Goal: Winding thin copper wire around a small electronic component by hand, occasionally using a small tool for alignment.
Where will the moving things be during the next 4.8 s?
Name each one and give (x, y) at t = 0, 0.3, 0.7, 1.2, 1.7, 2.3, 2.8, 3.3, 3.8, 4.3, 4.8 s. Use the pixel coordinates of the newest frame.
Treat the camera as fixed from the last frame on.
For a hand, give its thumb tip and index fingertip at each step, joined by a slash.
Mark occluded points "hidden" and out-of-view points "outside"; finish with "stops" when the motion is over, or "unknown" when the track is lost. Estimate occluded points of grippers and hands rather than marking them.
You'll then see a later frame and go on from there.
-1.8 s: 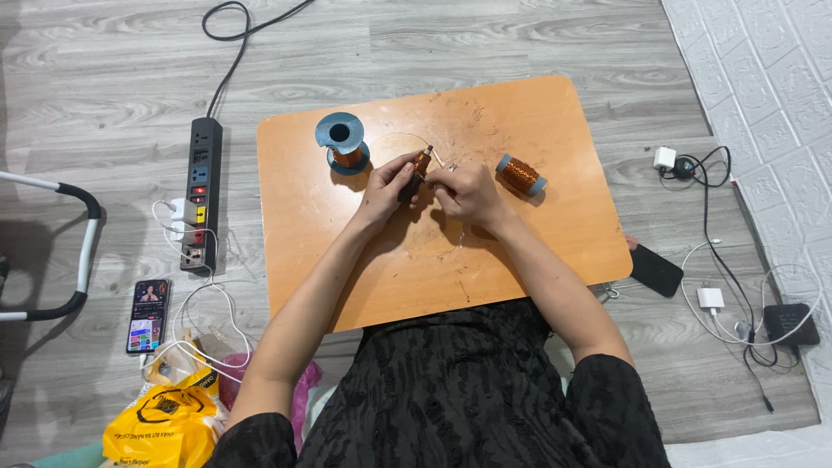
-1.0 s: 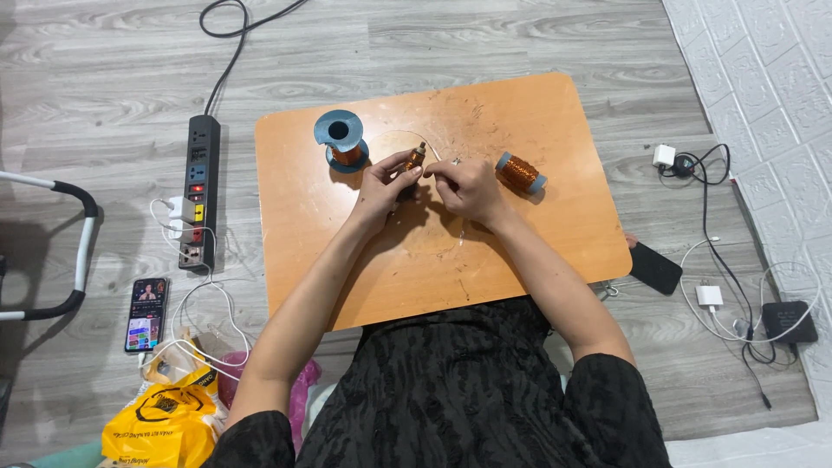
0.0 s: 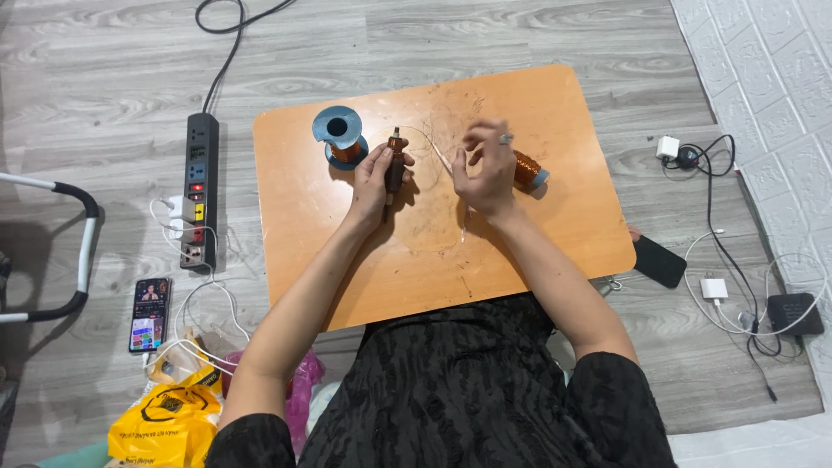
right hand: (461, 143)/(463, 132) (446, 147)/(448, 135) (434, 178)/(432, 174) (450, 148)/(437, 130) (479, 122)/(468, 122) (519, 109)/(508, 121) (482, 132)/(482, 110) (455, 152)/(442, 122) (480, 137)/(466, 146) (501, 124)/(503, 149) (493, 128)/(497, 104)

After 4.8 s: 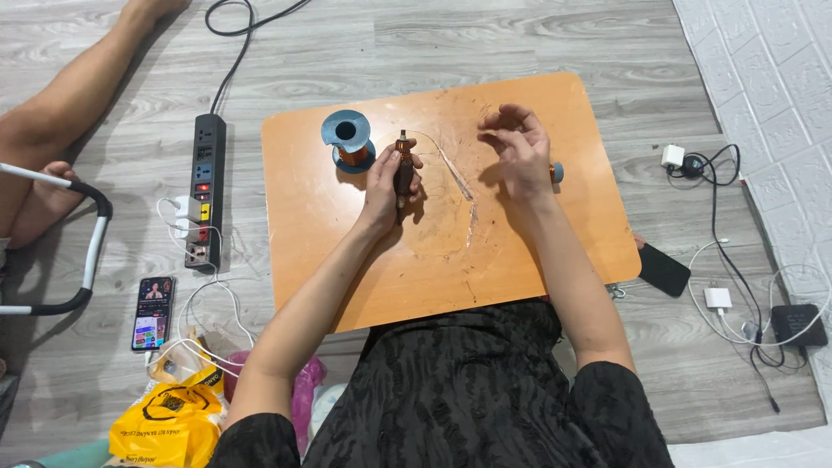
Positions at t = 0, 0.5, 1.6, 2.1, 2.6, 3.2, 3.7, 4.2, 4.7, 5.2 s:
small motor armature with copper windings: (403, 169) (397, 166) (392, 165) (403, 169) (414, 172) (413, 160) (422, 171) (431, 203) stops
small gray spool of copper wire: (555, 173) (555, 173) (555, 173) (555, 173) (555, 173) (555, 173) (545, 185) (485, 212) stops
left hand: (394, 150)/(411, 137) (387, 147)/(404, 134) (383, 145)/(400, 133) (397, 153)/(412, 139) (408, 154)/(422, 144) (413, 155)/(425, 149) (434, 177)/(426, 153) (450, 206)/(445, 187) (447, 199)/(441, 184) (447, 197)/(443, 185)
right hand: (500, 132)/(504, 108) (536, 138)/(533, 145) (491, 157)/(509, 172) (496, 129)/(488, 117) (578, 123)/(580, 140) (557, 107)/(551, 134) (568, 104)/(566, 142) (492, 130)/(509, 135) (461, 172)/(454, 163) (461, 185)/(452, 165)

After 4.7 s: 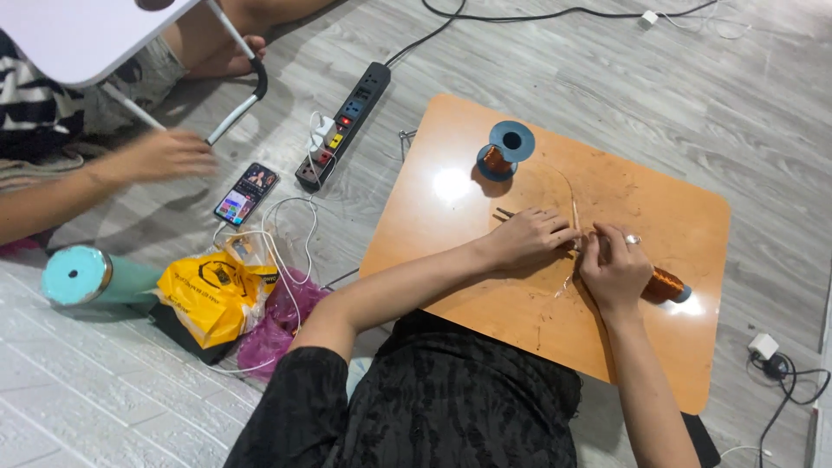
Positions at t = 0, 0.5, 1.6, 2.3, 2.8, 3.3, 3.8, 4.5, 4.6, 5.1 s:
small motor armature with copper windings: (546, 237) (555, 240) (551, 240) (553, 241) (553, 243) (560, 247) stops
left hand: (567, 251)/(571, 235) (574, 250)/(577, 237) (572, 256)/(574, 244) (571, 255)/(575, 243) (573, 254)/(576, 242) (576, 260)/(580, 245) (574, 261)/(586, 245) (577, 258)/(582, 244) stops
right hand: (594, 236)/(595, 225) (590, 247)/(594, 225) (586, 262)/(596, 233) (585, 263)/(596, 235) (587, 263)/(596, 236) (630, 247)/(623, 216) (622, 229)/(617, 218) (629, 228)/(620, 218) (629, 229)/(620, 217) (630, 228)/(632, 209)

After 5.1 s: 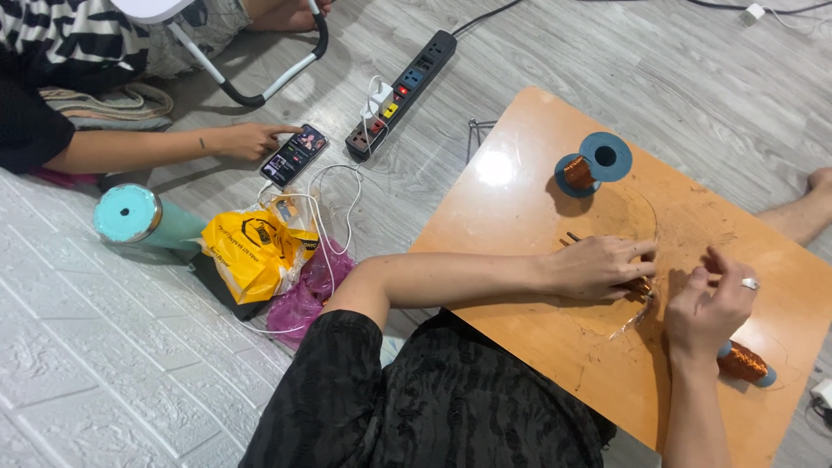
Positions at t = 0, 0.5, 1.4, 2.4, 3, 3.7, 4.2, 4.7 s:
small motor armature with copper windings: (623, 274) (606, 278) (621, 249) (604, 280) (612, 268) (628, 257) (627, 250) (626, 268)
left hand: (633, 288)/(643, 271) (623, 283)/(625, 272) (637, 263)/(640, 242) (595, 294)/(621, 274) (617, 289)/(626, 261) (624, 272)/(633, 246) (633, 270)/(631, 237) (621, 279)/(639, 255)
right hand: (703, 269)/(711, 249) (632, 283)/(648, 259) (628, 265)/(632, 263) (637, 299)/(625, 274) (643, 291)/(636, 262) (632, 272)/(639, 270) (634, 274)/(631, 275) (652, 271)/(650, 269)

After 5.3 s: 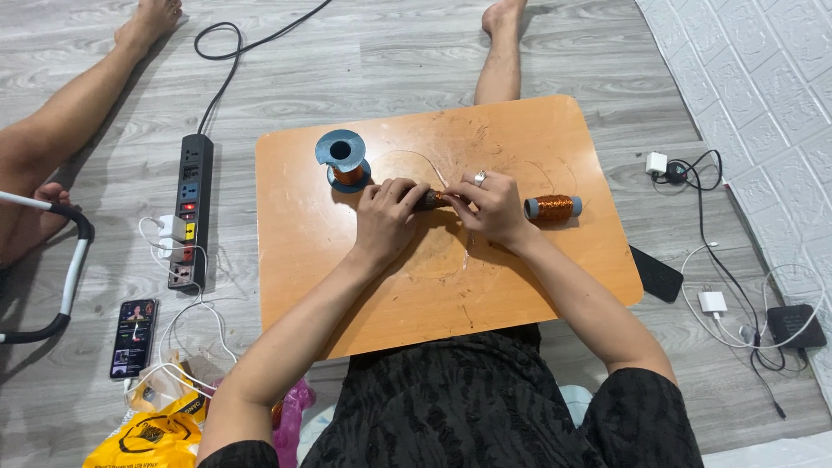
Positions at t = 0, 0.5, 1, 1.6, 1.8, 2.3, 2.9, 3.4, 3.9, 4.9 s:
small motor armature with copper windings: (428, 200) (420, 190) (420, 195) (412, 195) (410, 195) (393, 184) (377, 181) (389, 182) (394, 184) (400, 185)
left hand: (415, 210)/(428, 186) (426, 201)/(415, 180) (431, 201)/(423, 183) (428, 197)/(415, 192) (426, 196)/(414, 197) (407, 178)/(409, 192) (359, 163)/(391, 179) (374, 168)/(399, 183) (384, 169)/(406, 184) (395, 169)/(410, 189)
right hand: (446, 192)/(448, 194) (444, 199)/(441, 201) (440, 202)/(440, 205) (444, 204)/(443, 207) (446, 200)/(444, 202) (450, 185)/(451, 163) (444, 191)/(439, 188) (437, 217)/(437, 206) (431, 207)/(428, 203) (449, 204)/(449, 204)

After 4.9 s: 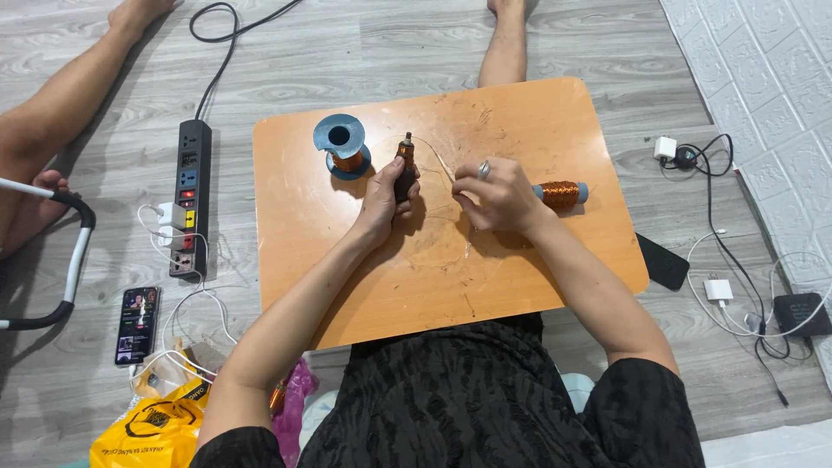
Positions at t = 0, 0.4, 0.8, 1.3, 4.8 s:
left hand: (399, 155)/(415, 175) (403, 158)/(418, 177) (407, 162)/(421, 180) (415, 164)/(424, 181) (421, 166)/(427, 184)
right hand: (455, 190)/(455, 190) (454, 170)/(447, 156) (442, 189)/(451, 127) (497, 164)/(483, 121) unknown

